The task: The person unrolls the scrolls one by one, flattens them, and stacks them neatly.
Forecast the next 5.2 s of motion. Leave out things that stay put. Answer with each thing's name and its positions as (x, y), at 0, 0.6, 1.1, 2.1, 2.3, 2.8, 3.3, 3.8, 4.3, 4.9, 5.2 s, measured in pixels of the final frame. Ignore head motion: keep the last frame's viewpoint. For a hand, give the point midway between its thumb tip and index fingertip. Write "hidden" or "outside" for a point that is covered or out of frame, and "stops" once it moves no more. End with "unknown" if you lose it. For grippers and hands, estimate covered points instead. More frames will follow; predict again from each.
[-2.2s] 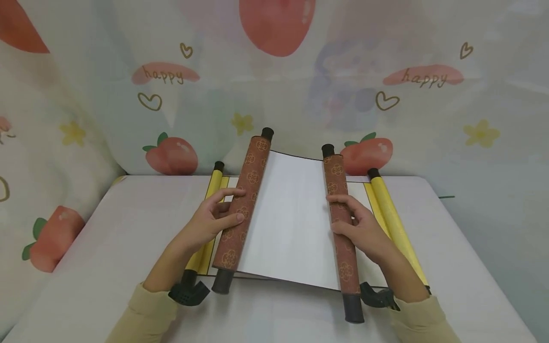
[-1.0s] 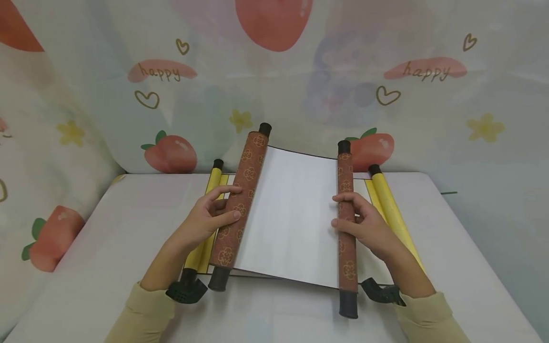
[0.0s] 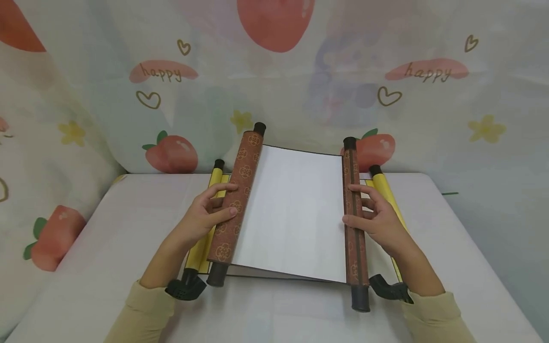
left hand: (248, 199) (245, 197) (244, 198) (258, 211) (254, 212) (248, 221) (243, 216) (237, 213) (238, 211) (231, 208) (234, 213)
right hand: (354, 202) (357, 203) (365, 198) (374, 189) (377, 185) (383, 189) (393, 191) (397, 192) (403, 193) stops

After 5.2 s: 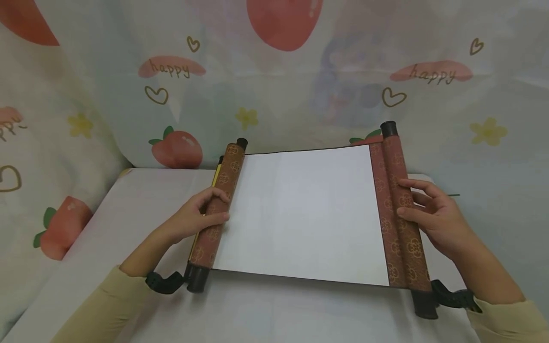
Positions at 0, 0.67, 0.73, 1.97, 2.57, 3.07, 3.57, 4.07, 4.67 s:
left hand: (237, 208) (232, 202) (232, 202) (231, 208) (227, 209) (218, 209) (212, 204) (209, 206) (207, 205)
right hand: (406, 195) (407, 198) (408, 198) (415, 198) (421, 200) (422, 202) (423, 202) (423, 204) (427, 204)

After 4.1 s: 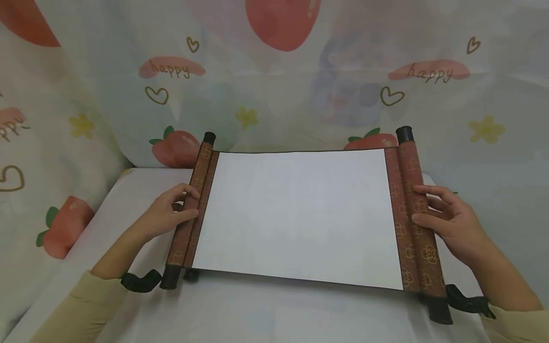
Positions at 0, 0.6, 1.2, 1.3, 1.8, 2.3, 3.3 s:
reddish-brown patterned scroll with white paper: (298, 217) (301, 219) (296, 220) (295, 220) (290, 218) (286, 218) (285, 220)
right hand: (420, 202) (424, 202) (411, 206) (409, 206) (396, 203) (388, 203) (378, 205)

